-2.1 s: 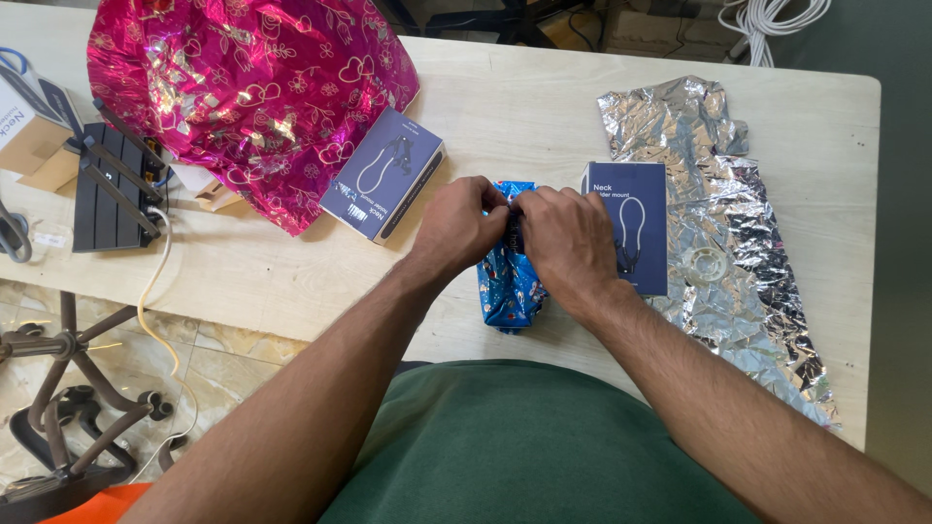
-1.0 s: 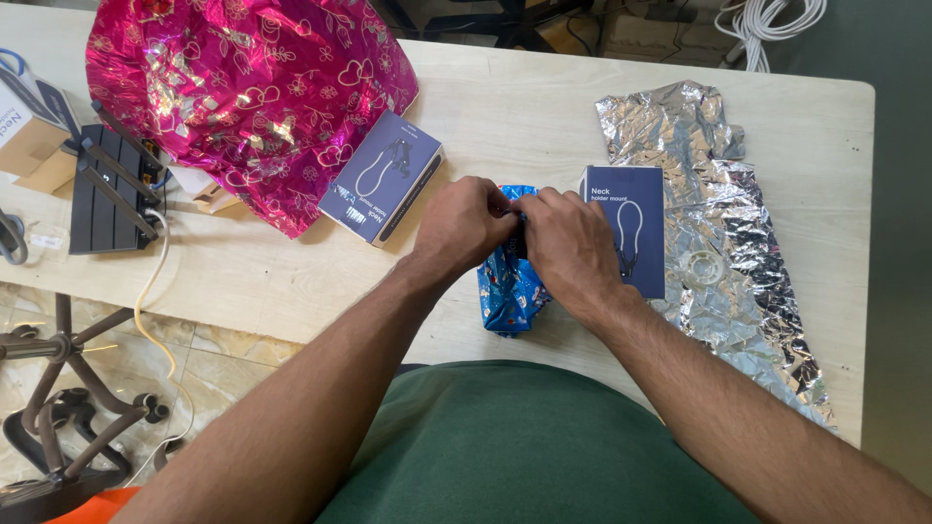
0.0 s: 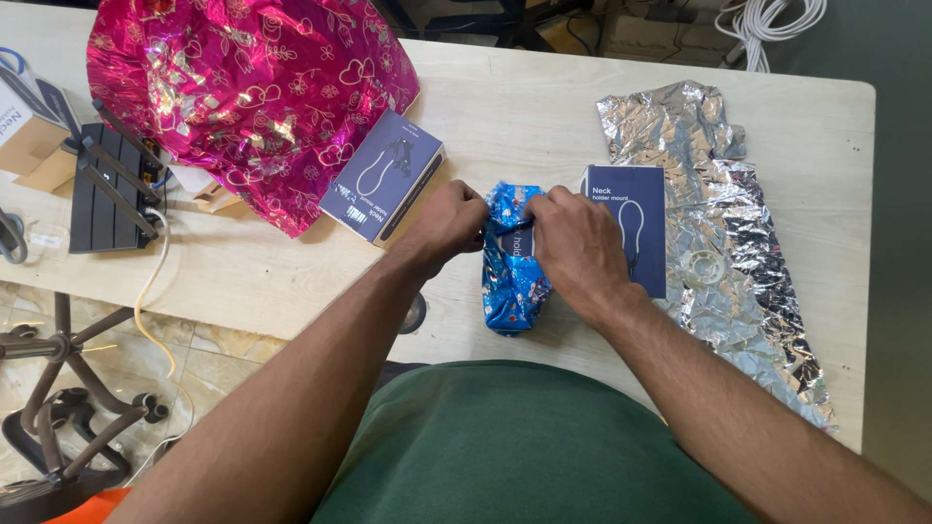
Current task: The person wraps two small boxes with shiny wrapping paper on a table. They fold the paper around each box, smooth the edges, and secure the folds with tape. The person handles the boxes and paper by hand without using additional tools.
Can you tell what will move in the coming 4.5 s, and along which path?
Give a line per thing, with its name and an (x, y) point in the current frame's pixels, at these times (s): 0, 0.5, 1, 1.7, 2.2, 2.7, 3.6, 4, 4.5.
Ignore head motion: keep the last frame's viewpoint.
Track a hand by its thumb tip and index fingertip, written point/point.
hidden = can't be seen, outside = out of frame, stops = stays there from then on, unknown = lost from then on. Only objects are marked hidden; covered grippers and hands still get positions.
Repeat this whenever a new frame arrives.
left hand: (484, 208)/(484, 210) (488, 205)/(502, 182) (504, 193)/(490, 194) (463, 200)/(471, 189) (513, 189)/(493, 192) (481, 199)/(479, 192) (467, 210)/(483, 204) (510, 224)/(480, 213) (512, 217)/(495, 177)
right hand: (537, 219)/(531, 219) (534, 229)/(516, 202) (531, 232)/(515, 206) (530, 235)/(511, 201) (517, 233)/(520, 209) (526, 221)/(513, 203) (527, 218)/(513, 202) (528, 217)/(520, 207) (521, 208)/(517, 206)

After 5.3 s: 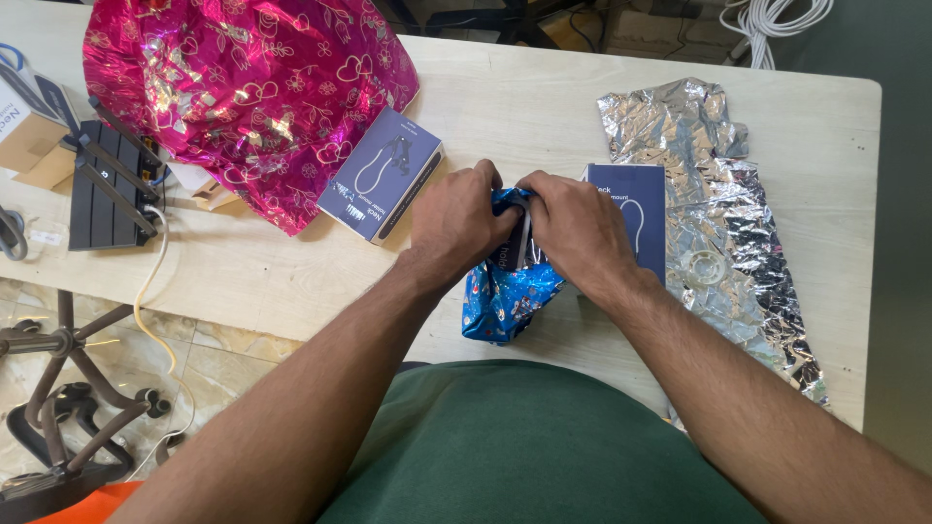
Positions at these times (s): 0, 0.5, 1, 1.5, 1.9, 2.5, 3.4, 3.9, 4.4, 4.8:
box wrapped in blue foil paper: (507, 268) (508, 268) (508, 262) (498, 269) (502, 248) (531, 240) (512, 238) stops
small scrap of blue foil paper: hidden hidden hidden hidden hidden hidden (582, 179) (552, 198) stops
left hand: (513, 210)/(490, 191) (484, 199)/(487, 190) (478, 204)/(479, 164) (474, 192)/(479, 184) (472, 184)/(472, 171) (516, 226)/(512, 227) (490, 223)/(494, 209) (493, 224)/(500, 216) (503, 244)/(503, 194) (502, 258)/(493, 231)
right hand: (532, 199)/(525, 193) (531, 223)/(520, 192) (542, 205)/(518, 176) (532, 193)/(529, 172) (519, 202)/(522, 172) (574, 184)/(569, 142) (515, 231)/(513, 205) (530, 229)/(518, 216) (518, 252)/(523, 234) (518, 243)/(520, 238)

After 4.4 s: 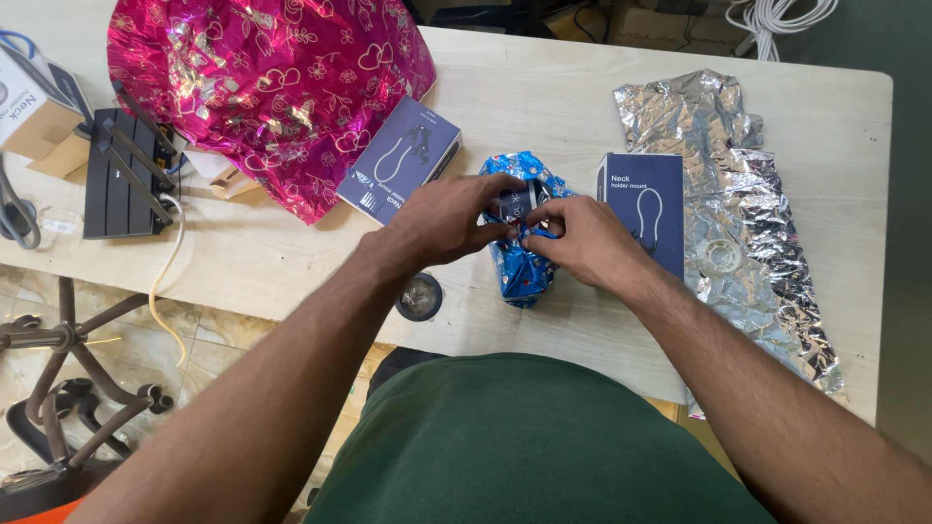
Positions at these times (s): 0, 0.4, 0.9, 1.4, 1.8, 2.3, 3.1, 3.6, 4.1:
box wrapped in blue foil paper: (521, 230) (522, 233) (517, 242) (514, 243) (513, 242) (515, 251) (501, 229) stops
left hand: (514, 237)/(515, 188) (513, 251)/(504, 225) (496, 256)/(503, 246) (485, 267)/(487, 258) (505, 280)/(493, 246) (492, 278)/(494, 262) (493, 257)/(507, 216) (485, 245)/(505, 211) (475, 245)/(489, 233)
right hand: (528, 246)/(533, 228) (528, 237)/(530, 232) (525, 271)/(530, 253) (534, 266)/(529, 264) (525, 259)/(518, 248) (523, 285)/(529, 272) (510, 255)/(516, 250) (505, 267)/(522, 243) (511, 262)/(516, 257)

